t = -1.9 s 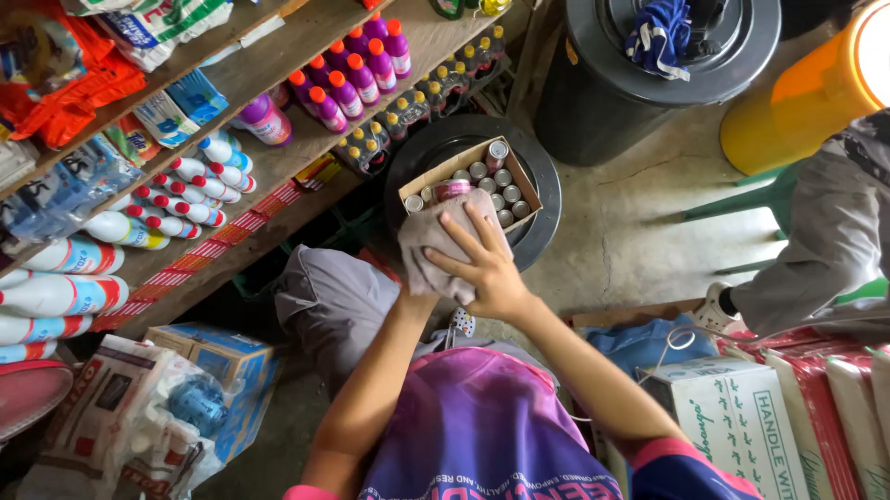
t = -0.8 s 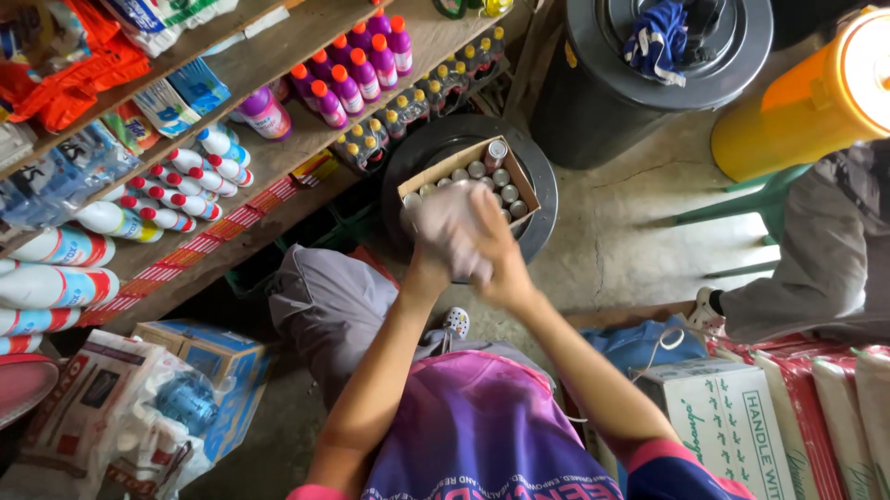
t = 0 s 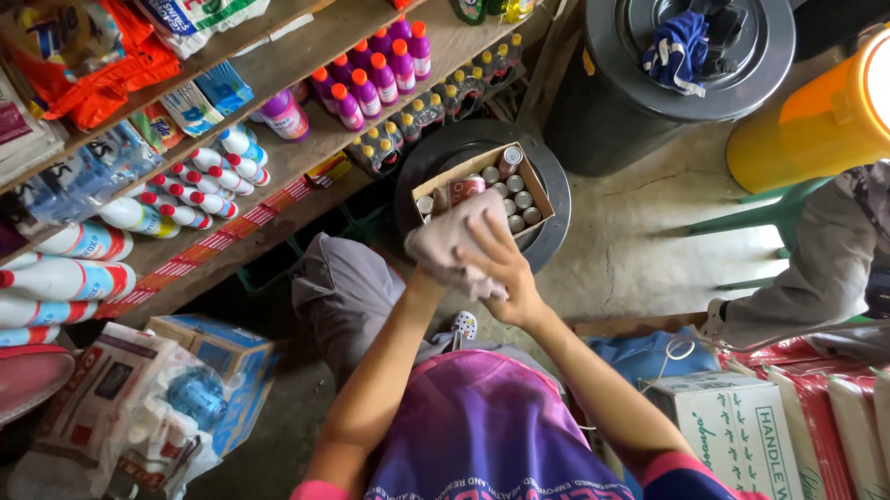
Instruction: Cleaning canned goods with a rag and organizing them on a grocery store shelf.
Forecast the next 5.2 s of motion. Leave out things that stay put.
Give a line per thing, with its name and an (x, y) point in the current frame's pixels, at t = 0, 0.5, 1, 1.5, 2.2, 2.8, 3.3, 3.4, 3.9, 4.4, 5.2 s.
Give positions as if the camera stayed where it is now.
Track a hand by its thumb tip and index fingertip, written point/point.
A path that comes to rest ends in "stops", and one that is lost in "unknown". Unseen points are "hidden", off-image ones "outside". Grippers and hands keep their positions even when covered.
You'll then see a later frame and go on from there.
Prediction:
grey-pink cleaning rag: (453, 246) (495, 169) (493, 145) (457, 189) (439, 186) (434, 225) (458, 253) (458, 261) (435, 249) (339, 233) outside
pink Bongga can: (466, 192) (468, 187) (463, 183) (429, 195) (427, 215) (405, 200) (418, 204) (424, 203) (416, 193) (308, 180) hidden
left hand: (490, 252)/(483, 212) (447, 170)/(465, 169) (443, 164)/(449, 162) (420, 172)/(423, 178) (432, 189)/(416, 179) (438, 221)/(418, 202) (401, 201)/(385, 195) (401, 201)/(390, 201) (407, 206)/(421, 201) (351, 239)/(326, 216) outside
right hand: (481, 288)/(454, 250) (483, 212)/(488, 177) (473, 194)/(481, 162) (475, 224)/(461, 203) (451, 223)/(444, 200) (452, 250)/(437, 214) (468, 243)/(465, 213) (453, 246)/(455, 211) (418, 208)/(419, 171) (330, 189)/(319, 134) unknown

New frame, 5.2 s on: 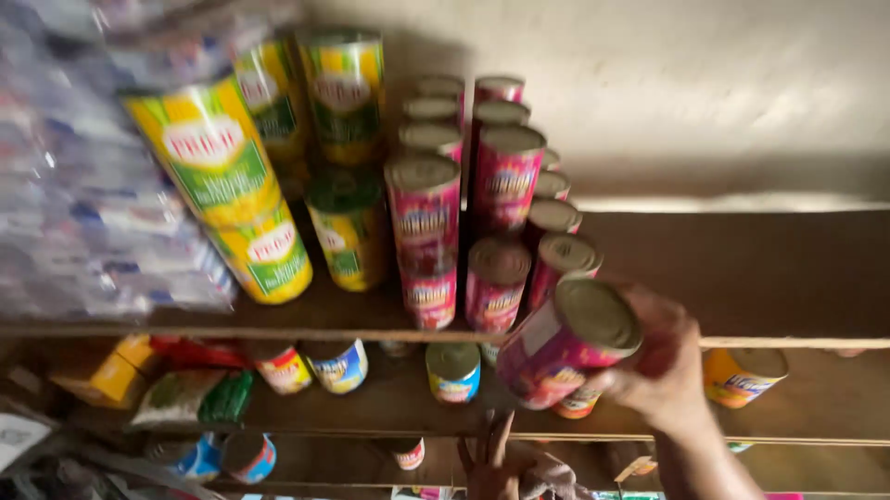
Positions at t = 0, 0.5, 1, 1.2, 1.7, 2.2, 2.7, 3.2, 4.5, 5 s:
grey-pink cleaning rag: (549, 475) (543, 482) (540, 476) (543, 481) (545, 483) (545, 486) (540, 481) (539, 476) (545, 499) outside
pink Bongga can: (567, 342) (521, 228) (506, 239) (506, 238) (502, 238) (503, 241) (504, 239) (497, 233) (497, 233) hidden
left hand: (544, 474)/(531, 444) (528, 468)/(521, 464) (533, 483)/(525, 461) (545, 489)/(536, 457) (540, 488)/(531, 464) (527, 487)/(526, 466) (524, 483)/(523, 463) (533, 485)/(530, 460) outside/(535, 489) outside
right hand: (587, 384)/(580, 299) (527, 258)/(543, 187) (513, 261)/(533, 189) (515, 260)/(530, 191) (507, 264)/(527, 188) (498, 274)/(519, 227) (506, 271)/(528, 228) (487, 310)/(519, 236) (673, 218)/(660, 162) outside

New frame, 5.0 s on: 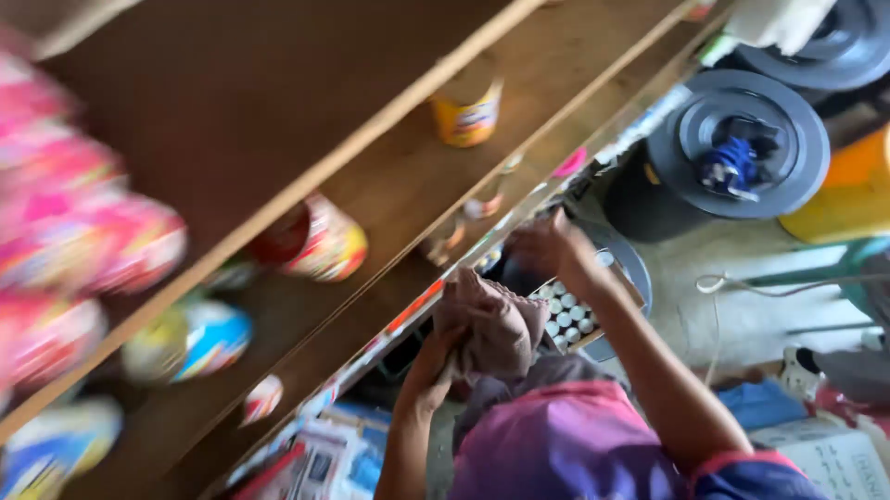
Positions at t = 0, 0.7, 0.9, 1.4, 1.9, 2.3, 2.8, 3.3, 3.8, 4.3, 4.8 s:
grey-pink cleaning rag: (489, 326) (562, 298) (571, 317) (597, 355) (612, 361) (592, 303) (585, 307) (564, 296) (552, 336) (569, 306) (554, 339)
pink Bongga can: hidden (592, 210) (592, 210) (592, 210) (582, 233) (587, 271) (595, 338) (566, 324) (568, 329) (570, 334) (563, 318)
left hand: (466, 339)/(472, 334) (532, 294)/(531, 283) (559, 297)/(546, 301) (554, 247)/(546, 242) (561, 247)/(547, 239) (571, 278)/(569, 284) (571, 333)/(559, 330) (529, 302)/(529, 298) (543, 329)/(533, 314) (524, 309)/(537, 312) (563, 342)/(538, 317)
right hand: (556, 211)/(516, 228) (573, 298)/(570, 297) (594, 318)/(584, 318) (606, 360)/(598, 359) (623, 369)/(614, 368) (605, 322)/(603, 290) (580, 327)/(579, 289) (557, 327)/(554, 314) (565, 354)/(557, 315) (566, 335)/(564, 306) (573, 356)/(554, 336)

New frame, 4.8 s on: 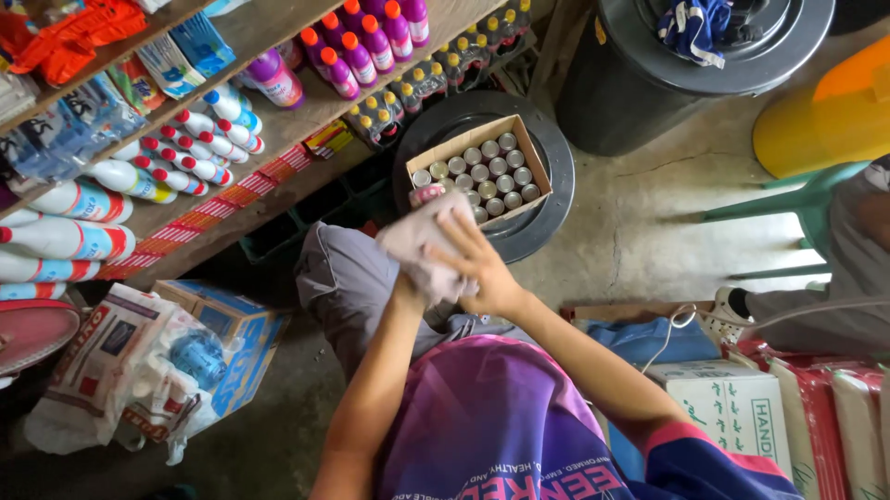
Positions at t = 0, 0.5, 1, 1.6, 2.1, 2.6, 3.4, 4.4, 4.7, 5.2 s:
grey-pink cleaning rag: (431, 247) (466, 213) (459, 242) (471, 242) (492, 212) (452, 197) (443, 225) (450, 220) (451, 219) (463, 226)
pink Bongga can: (426, 199) (435, 228) (441, 229) (448, 230) (442, 222) (436, 231) (418, 202) (409, 217) (415, 229) (426, 231)
left hand: (454, 259)/(429, 219) (409, 196)/(430, 215) (461, 255)/(447, 225) (460, 250)/(445, 206) (414, 202)/(433, 191) (411, 187)/(431, 198) (400, 217)/(431, 196) (436, 224)/(413, 187) (438, 230)/(425, 192) (453, 247)/(435, 204)
right hand: (456, 277)/(431, 241) (460, 258)/(456, 214) (482, 270)/(459, 238) (488, 262)/(479, 244) (499, 234)/(498, 226) (454, 232)/(450, 214) (447, 259)/(435, 230) (470, 244)/(456, 223) (460, 245)/(452, 224) (470, 249)/(464, 235)

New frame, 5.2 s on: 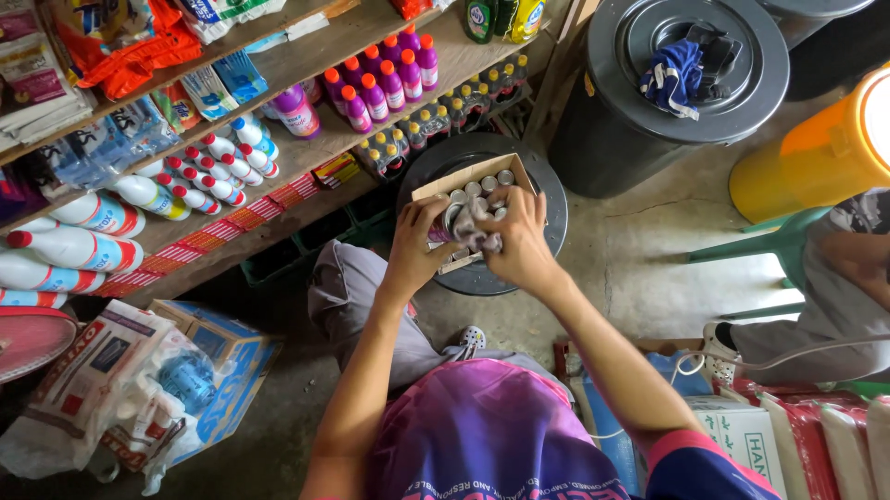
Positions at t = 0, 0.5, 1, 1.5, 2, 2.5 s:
grey-pink cleaning rag: (477, 225) (481, 226) (508, 199) (495, 209) (479, 216) (438, 214)
pink Bongga can: (444, 225) (447, 228) (430, 213) (430, 205) (428, 219) (405, 178)
left hand: (465, 245)/(454, 201) (472, 250)/(459, 205) (423, 211)/(416, 189) (395, 192)/(430, 196) (405, 201)/(408, 199) (359, 179)/(384, 177)
right hand: (481, 248)/(477, 234) (480, 243)/(481, 229) (531, 187)/(526, 182) (502, 217)/(498, 216) (478, 230)/(478, 216) (419, 201)/(425, 162)

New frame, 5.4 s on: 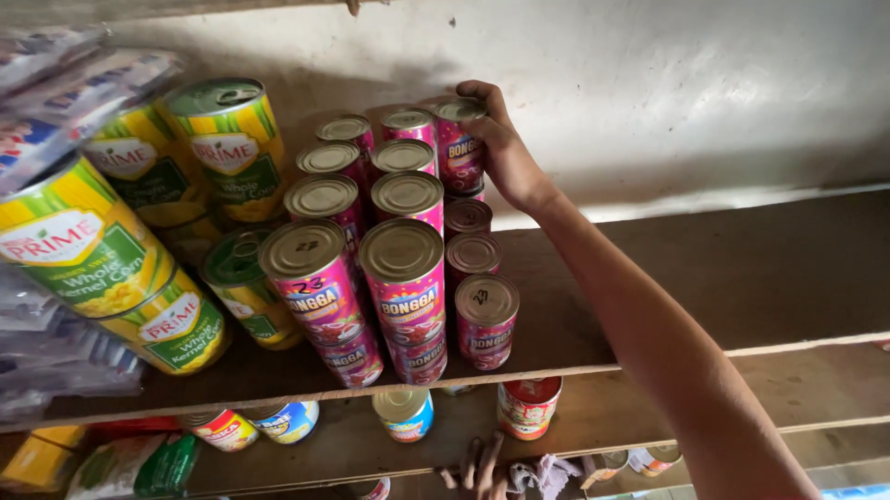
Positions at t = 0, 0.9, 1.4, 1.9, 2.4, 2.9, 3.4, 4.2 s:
grey-pink cleaning rag: (544, 476) (537, 468) (536, 464) (534, 462) (536, 463) (574, 498) outside outside
left hand: (522, 478)/(508, 470) (507, 452)/(498, 452) (500, 449)/(499, 444) (497, 443)/(496, 449) (517, 458)/(504, 453) (539, 490)/(536, 466) outside outside
right hand: (467, 126)/(457, 90) (470, 168)/(451, 120) (465, 174)/(446, 129) (474, 172)/(452, 138) (480, 174)/(466, 140) (661, 309)/(671, 258) outside outside

